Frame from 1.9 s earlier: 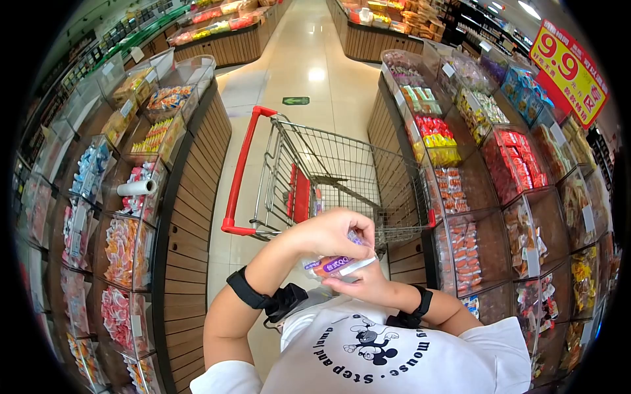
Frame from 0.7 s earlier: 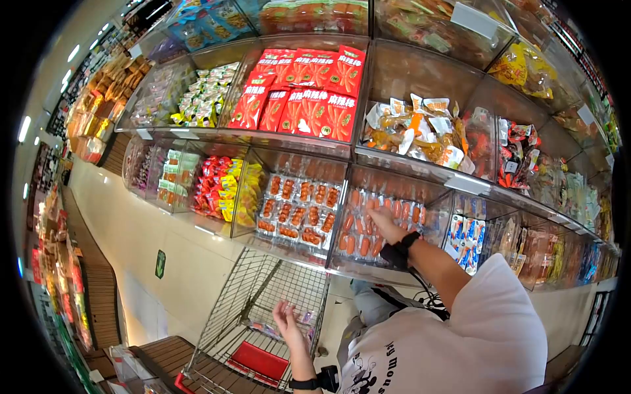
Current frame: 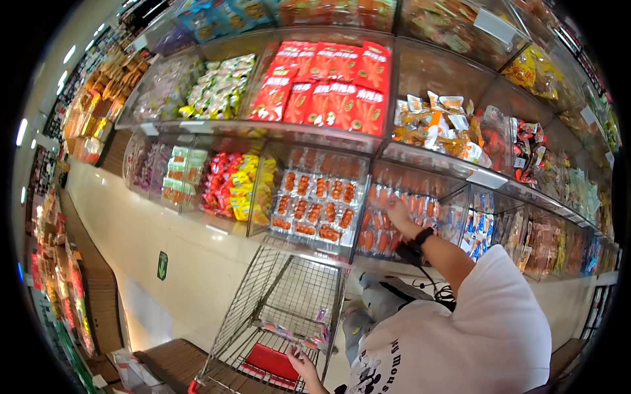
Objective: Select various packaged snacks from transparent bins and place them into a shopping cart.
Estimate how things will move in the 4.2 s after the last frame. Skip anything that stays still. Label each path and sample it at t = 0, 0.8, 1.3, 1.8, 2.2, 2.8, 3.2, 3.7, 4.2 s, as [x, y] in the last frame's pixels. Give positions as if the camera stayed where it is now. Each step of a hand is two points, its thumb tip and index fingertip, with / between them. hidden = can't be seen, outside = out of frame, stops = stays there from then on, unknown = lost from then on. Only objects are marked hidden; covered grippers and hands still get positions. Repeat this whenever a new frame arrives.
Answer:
small sausage packet with purple label: hidden [318, 320] [279, 353] outside outside [496, 359] [441, 316] [414, 214] [400, 200]
left hand: [301, 353]/[291, 347] [300, 387]/[292, 383] [298, 387]/[295, 383] outside outside [480, 372]/[474, 374] [429, 307]/[430, 311] [392, 255]/[385, 236] [329, 324]/[316, 314]
right hand: [385, 204]/[388, 203] [316, 313]/[314, 311] [284, 353]/[283, 353] [274, 391]/[267, 386] outside [502, 344]/[501, 339] [449, 316]/[438, 316] [412, 215]/[412, 221] [398, 198]/[403, 199]

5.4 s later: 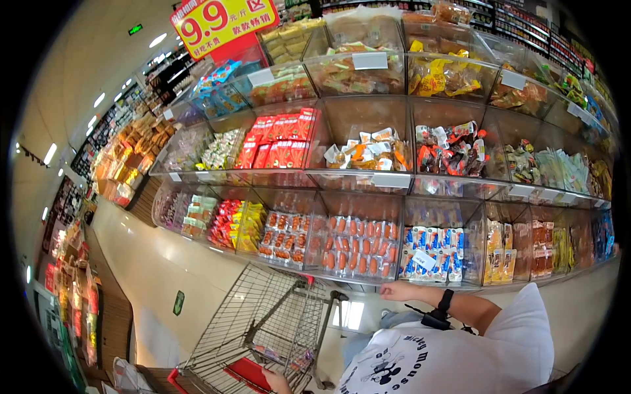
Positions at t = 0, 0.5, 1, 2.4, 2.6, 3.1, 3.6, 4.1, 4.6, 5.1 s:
small sausage packet with purple label: hidden hidden hidden [250, 344] [250, 344] [248, 343] [252, 343] [252, 340] [249, 363] outside
left hand: [271, 370]/[263, 369] [268, 381]/[261, 377] [264, 383]/[260, 381] [258, 373]/[255, 371] [254, 373]/[251, 369] [251, 374]/[249, 369] [253, 374]/[250, 369] [250, 374]/[247, 375] [245, 386]/[228, 383] outside
right hand: [382, 298]/[382, 294] [357, 338]/[356, 339] [359, 344]/[358, 344] [267, 332]/[269, 331] [257, 320]/[259, 319] [245, 343]/[246, 339] [246, 340]/[249, 338] [250, 342]/[250, 339] [241, 360]/[248, 360] outside

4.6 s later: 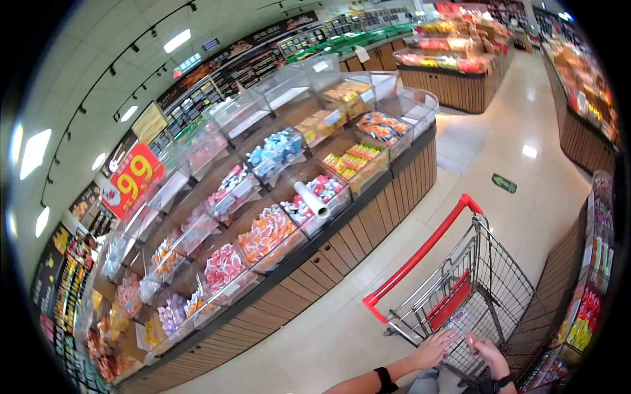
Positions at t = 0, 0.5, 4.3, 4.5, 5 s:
small sausage packet with purple label: [463, 340] outside hidden hidden hidden
left hand: [444, 352]/[458, 336] outside unknown
right hand: [473, 342]/[469, 347] outside unknown

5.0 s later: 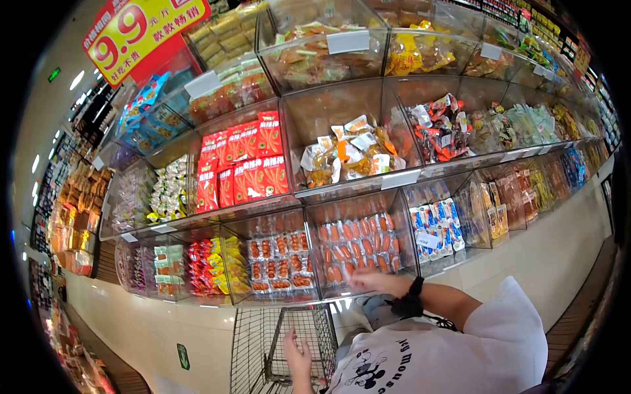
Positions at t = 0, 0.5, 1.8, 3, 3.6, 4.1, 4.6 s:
small sausage packet with purple label: [355, 283] [357, 227] hidden hidden hidden hidden hidden
small sausage packet with purple label: hidden hidden outside outside outside [370, 393] [384, 372]
left hand: [305, 341]/[294, 331] [313, 366]/[303, 356] outside outside outside [336, 367]/[320, 355] [370, 354]/[365, 350]
right hand: [352, 279]/[351, 285] [354, 230]/[359, 228] [280, 380]/[278, 377] [263, 393]/[263, 392] [313, 386]/[311, 385] [370, 354]/[371, 348] [386, 337]/[389, 328]

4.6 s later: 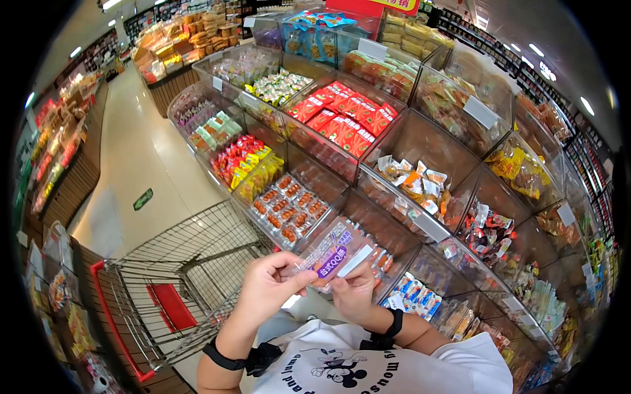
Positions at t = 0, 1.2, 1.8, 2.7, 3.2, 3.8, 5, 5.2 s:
small sausage packet with purple label: [333, 256] [377, 249] hidden hidden hidden hidden hidden hidden
small sausage packet with purple label: hidden hidden hidden [225, 318] [184, 278] [265, 296] [295, 349] [290, 345]
left hand: [313, 273]/[310, 270] [220, 324]/[221, 320] [172, 322]/[170, 317] [171, 325]/[167, 318] [171, 314]/[173, 311] [240, 286]/[240, 282] [341, 342]/[334, 331] [335, 337]/[328, 326]
right hand: [333, 280]/[341, 277] [372, 248]/[376, 251] [335, 238]/[338, 234] [230, 320]/[229, 323] [185, 278]/[183, 274] [279, 290]/[293, 293] [294, 352]/[291, 345] [290, 347]/[287, 340]

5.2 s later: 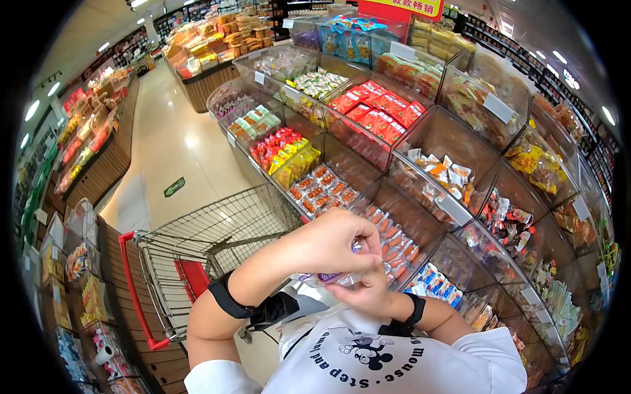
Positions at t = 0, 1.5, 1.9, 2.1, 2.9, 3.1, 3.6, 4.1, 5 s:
small sausage packet with purple label: [332, 276] [406, 242] [402, 236] hidden hidden hidden hidden hidden hidden
small sausage packet with purple label: hidden hidden hidden hidden [236, 282] [244, 291] [234, 286] [230, 240] [393, 235]
left hand: [376, 261]/[369, 254] [247, 315]/[241, 311] [234, 311]/[229, 307] [213, 303]/[210, 298] [192, 303]/[190, 297] [191, 304]/[190, 298] [191, 303]/[189, 297] [219, 239]/[219, 228] [375, 238]/[376, 225]
right hand: [330, 284]/[329, 274] [403, 237]/[408, 242] [395, 241]/[402, 233] [396, 242]/[401, 234] [237, 279]/[237, 278] [249, 286]/[247, 286] [239, 287]/[244, 285] [240, 236]/[236, 235] [407, 237]/[404, 229]

